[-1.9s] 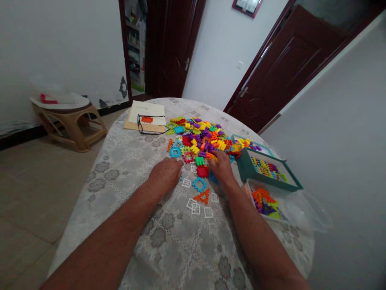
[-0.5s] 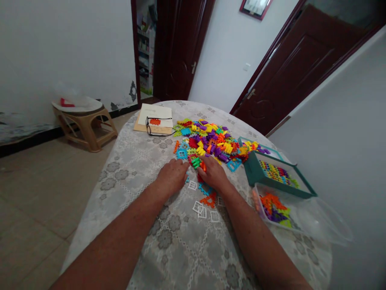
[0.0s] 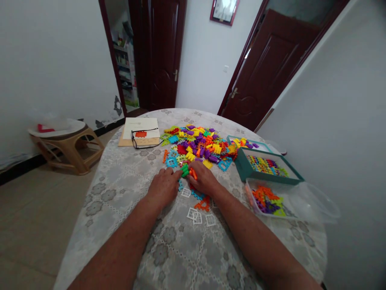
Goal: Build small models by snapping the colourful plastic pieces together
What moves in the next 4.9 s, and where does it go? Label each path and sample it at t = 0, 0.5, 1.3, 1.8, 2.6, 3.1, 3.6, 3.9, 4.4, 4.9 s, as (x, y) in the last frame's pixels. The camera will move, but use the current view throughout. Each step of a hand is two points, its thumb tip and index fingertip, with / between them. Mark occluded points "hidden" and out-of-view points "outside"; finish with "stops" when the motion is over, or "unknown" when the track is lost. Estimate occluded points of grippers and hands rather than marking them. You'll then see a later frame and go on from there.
green ridged block: (185, 170) (186, 168) (231, 137) hidden hidden hidden hidden hidden hidden hidden
orange ridged block: (193, 173) (193, 172) (243, 137) (247, 141) (255, 149) stops
red square tile: (197, 182) (197, 182) (197, 182) (197, 182) (197, 182) (197, 182) (194, 179) (194, 178) (191, 179) (183, 182)
left hand: (177, 183)/(182, 174) (176, 182)/(183, 173) (178, 186)/(179, 177) (177, 190)/(175, 178) (171, 197)/(176, 179) (173, 192)/(174, 184) (175, 190)/(180, 177) (174, 187)/(183, 178) (181, 187)/(188, 176) (182, 189)/(183, 187)
right hand: (189, 176)/(187, 171) (188, 176)/(185, 168) (234, 139)/(236, 135) unknown

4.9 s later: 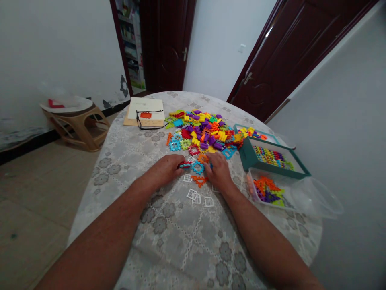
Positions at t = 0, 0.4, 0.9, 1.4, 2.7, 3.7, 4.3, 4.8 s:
red square tile: (185, 164) (184, 164) (185, 164) (187, 164) (187, 163) (192, 163) (243, 143) hidden
blue square with white window: (184, 167) (183, 166) (185, 166) (186, 166) (186, 167) (192, 165) (241, 145) hidden
blue square frame: (198, 168) (198, 168) (198, 168) hidden (192, 165) (193, 167) (240, 146) hidden
orange lattice square: (203, 159) (203, 159) (207, 154) (191, 168) (188, 168) (193, 165) (244, 145) hidden
left hand: (183, 171)/(184, 169) (182, 168)/(184, 167) (184, 168)/(188, 163) (184, 167)/(190, 157) (183, 167)/(186, 165) (188, 170)/(197, 154) (190, 163)/(192, 154) (186, 163)/(187, 159)
right hand: (206, 163)/(204, 156) (206, 163)/(206, 156) (209, 160)/(206, 155) (197, 168)/(191, 166) (195, 167)/(193, 163) (193, 171)/(190, 161) (242, 148)/(241, 143) unknown

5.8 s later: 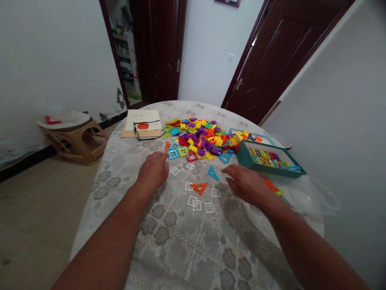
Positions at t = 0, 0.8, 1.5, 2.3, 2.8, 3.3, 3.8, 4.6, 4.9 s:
blue square frame: (173, 154) (187, 163) (200, 172) (212, 179) (211, 176) (210, 174) (193, 174) (189, 179) (191, 180)
red square frame: (192, 157) hidden hidden hidden hidden hidden hidden (188, 177) (190, 178)
lime lattice square: (183, 151) (183, 151) (183, 151) (183, 151) (183, 151) (183, 151) (183, 151) (199, 171) (196, 171)
blue lattice square: (175, 146) (175, 146) (175, 146) (175, 146) (175, 146) (175, 146) (175, 146) (175, 146) (181, 154)
left hand: (167, 164)/(169, 157) (162, 168)/(163, 165) (189, 182)/(195, 173) (186, 175)/(187, 172) (189, 178)/(190, 172) (190, 178)/(192, 172) (189, 176)/(192, 175) (184, 179)/(186, 178) (187, 181)/(193, 170)
right hand: (230, 178)/(222, 173) (164, 153)/(165, 147) (200, 177)/(196, 166) (217, 173)/(217, 171) (210, 179)/(213, 169) (210, 177)/(213, 171) (209, 174)/(207, 170) (199, 176)/(199, 165) (202, 176)/(197, 169)

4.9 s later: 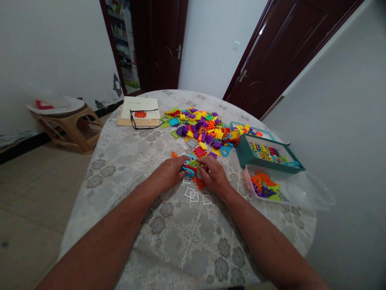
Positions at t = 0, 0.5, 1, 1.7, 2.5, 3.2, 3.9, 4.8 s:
lime lattice square: (194, 164) (185, 167) (189, 167) (191, 168) (191, 167) (191, 167) (187, 167) (189, 169)
blue lattice square: (189, 160) (188, 160) (191, 162) (193, 164) (198, 165) (195, 163) (187, 164) (189, 168)
left hand: (184, 172)/(191, 162) (179, 172)/(181, 171) (183, 173)/(185, 173) (184, 173)/(187, 171) (184, 172)/(188, 171) (185, 172)/(190, 168) (182, 171)/(188, 165) (186, 173)/(189, 171)
right hand: (200, 168)/(195, 161) (195, 169)/(191, 163) (197, 169)/(195, 159) (199, 172)/(196, 158) (202, 173)/(202, 162) (202, 168)/(202, 166) (212, 161)/(209, 158) (218, 157)/(217, 161)

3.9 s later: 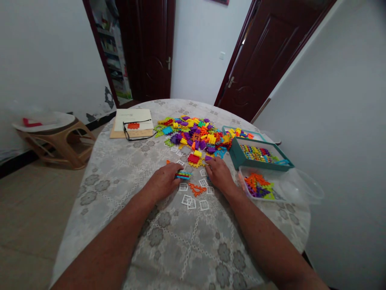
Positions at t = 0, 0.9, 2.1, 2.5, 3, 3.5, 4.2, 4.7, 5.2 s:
blue square frame: (183, 177) (185, 180) (185, 180) (184, 181) (183, 180) (187, 178) (270, 155) hidden hidden
lime lattice square: (183, 174) (185, 176) (185, 176) (183, 177) (183, 175) (187, 174) (269, 152) hidden hidden
right hand: (207, 166)/(204, 163) (212, 162)/(212, 166) (198, 173)/(198, 172) (202, 171)/(202, 172) (190, 173)/(188, 172) (189, 182)/(184, 164) (276, 158)/(268, 151) (278, 160)/(269, 156) (237, 161)/(229, 157)

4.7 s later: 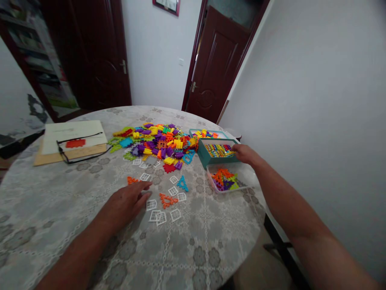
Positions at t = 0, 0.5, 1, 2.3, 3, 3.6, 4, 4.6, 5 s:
yellow ridged block: (169, 160) (169, 160) (164, 166) hidden hidden hidden hidden hidden hidden
purple ridged block: (179, 165) (179, 165) (179, 165) (179, 165) (167, 177) (175, 151) (175, 159) (168, 153) (174, 144)
right hand: (237, 154)/(230, 152) (202, 163)/(196, 160) (163, 171)/(163, 165) unknown

